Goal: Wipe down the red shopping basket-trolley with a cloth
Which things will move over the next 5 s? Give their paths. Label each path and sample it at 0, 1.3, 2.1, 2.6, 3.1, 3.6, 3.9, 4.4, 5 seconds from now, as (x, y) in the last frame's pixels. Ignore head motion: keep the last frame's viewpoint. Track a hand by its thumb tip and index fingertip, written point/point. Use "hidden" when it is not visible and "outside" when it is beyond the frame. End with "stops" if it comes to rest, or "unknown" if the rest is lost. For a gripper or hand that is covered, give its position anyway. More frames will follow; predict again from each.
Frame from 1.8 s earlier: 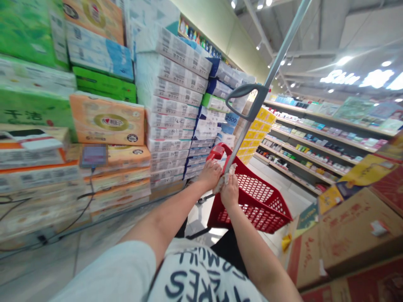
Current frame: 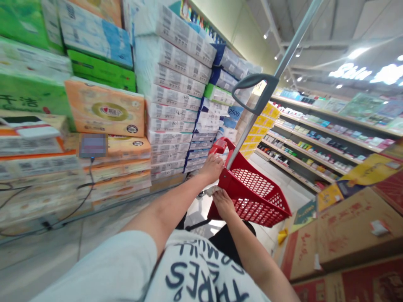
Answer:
red shopping basket-trolley: (247, 188) (245, 185) (243, 183) stops
beige patterned cloth: (212, 191) (225, 177) (224, 175) (223, 174) (227, 176) (219, 181) (221, 183) (218, 183) (215, 200)
left hand: (224, 165)/(225, 164) (218, 170)/(222, 162) stops
right hand: (218, 198)/(211, 193) (224, 184)/(219, 178) (224, 185)/(217, 177) (227, 178)/(221, 170) (223, 185)/(216, 177) (219, 187)/(213, 181) (220, 186)/(215, 181) (218, 190)/(213, 184) (214, 200)/(210, 199)

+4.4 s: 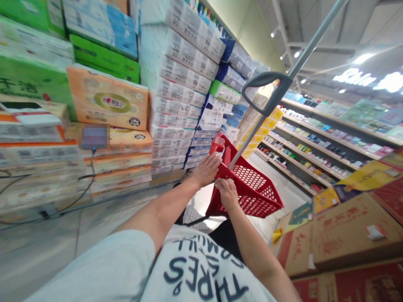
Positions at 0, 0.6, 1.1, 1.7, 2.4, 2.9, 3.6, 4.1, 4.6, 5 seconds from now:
beige patterned cloth: (220, 182) (215, 199) (221, 188) (228, 172) (241, 151) (241, 150) (243, 147) (241, 151) (237, 158) (232, 169)
right hand: (219, 189)/(215, 183) (214, 199)/(210, 197) (219, 193)/(215, 188) (229, 176)/(225, 168) (241, 155)/(239, 147) (243, 150)/(242, 141) (239, 151)/(242, 140) (234, 159)/(233, 147) (230, 164)/(226, 154) (224, 174)/(221, 164)

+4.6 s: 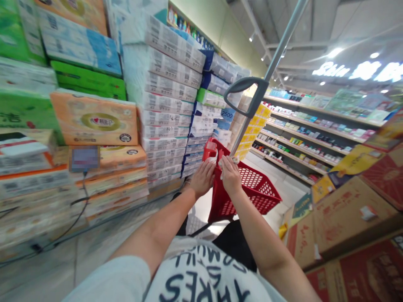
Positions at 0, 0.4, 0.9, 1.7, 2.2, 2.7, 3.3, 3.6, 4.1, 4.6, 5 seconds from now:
beige patterned cloth: (230, 161) (227, 172) (228, 174) (225, 185) (218, 197) (227, 172) (218, 173) (214, 171) stops
left hand: (214, 176)/(217, 165) (214, 176)/(217, 165) (214, 174)/(217, 165) (215, 174)/(218, 165) (216, 176)/(220, 166) (215, 177)/(219, 167) (214, 174)/(218, 165) (211, 167)/(213, 162) (213, 172)/(216, 165) stops
right hand: (224, 168)/(219, 158) (220, 179)/(216, 168) (219, 186)/(217, 175) (218, 197)/(211, 188) (213, 205)/(207, 199) (223, 180)/(220, 170) (220, 176)/(215, 167) (219, 174)/(215, 165) (217, 174)/(214, 166) (214, 168)/(214, 166) (213, 171)/(214, 164)

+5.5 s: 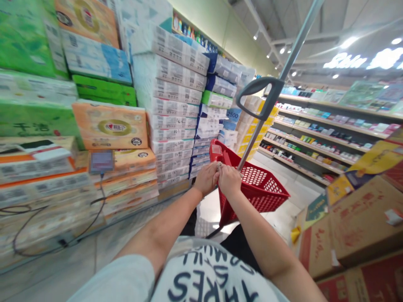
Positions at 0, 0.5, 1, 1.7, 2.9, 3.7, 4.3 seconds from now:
red shopping basket-trolley: (246, 181) (246, 181) (246, 181) (246, 181) (268, 184) (261, 182) (261, 182)
beige patterned cloth: (219, 168) (219, 169) (224, 175) (218, 173) (231, 175) (229, 173) (238, 180)
left hand: (219, 173)/(221, 163) (219, 171)/(222, 162) (217, 172)/(222, 165) (216, 171)/(218, 161) (222, 164)/(220, 168) (216, 158)/(214, 160) (229, 174)/(228, 170)
right hand: (220, 169)/(220, 168) (221, 173)/(218, 164) (237, 159)/(235, 160) (221, 174)/(217, 163) (230, 177)/(230, 175) (229, 176)/(229, 174) (239, 184)/(236, 181)

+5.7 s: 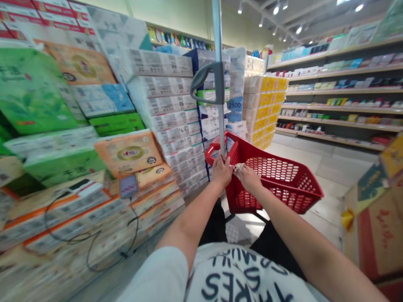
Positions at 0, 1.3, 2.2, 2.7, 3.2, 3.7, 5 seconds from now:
red shopping basket-trolley: (261, 176) (272, 180) stops
beige patterned cloth: (239, 169) (245, 167) (250, 170) (254, 173) (256, 176) (263, 177) (281, 183)
left hand: (232, 166)/(230, 157) (241, 173)/(240, 161) (241, 172)/(241, 162) stops
right hand: (239, 171)/(237, 168) (242, 169)/(242, 165) (250, 172)/(250, 174) (254, 174)/(254, 170) (258, 174)/(257, 176) (263, 176)/(261, 174) (282, 182)/(282, 182)

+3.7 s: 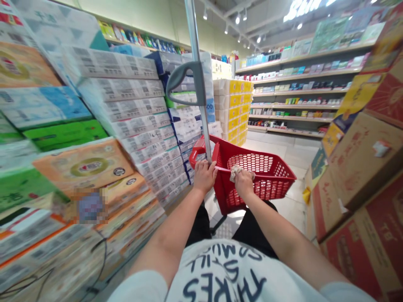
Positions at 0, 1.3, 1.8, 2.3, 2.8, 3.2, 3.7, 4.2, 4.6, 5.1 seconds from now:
beige patterned cloth: (236, 173) (252, 176) (237, 172) (232, 170) (238, 174) (231, 179) (225, 182) (227, 190) (228, 196) (226, 196)
right hand: (235, 172)/(235, 170) (252, 174)/(253, 174) (231, 170)/(234, 172) (230, 172)/(230, 167) (236, 182)/(231, 169) (225, 185)/(216, 180) (229, 180)/(222, 176) (231, 188)/(225, 184) (226, 190)/(225, 192) (228, 194)/(224, 194)

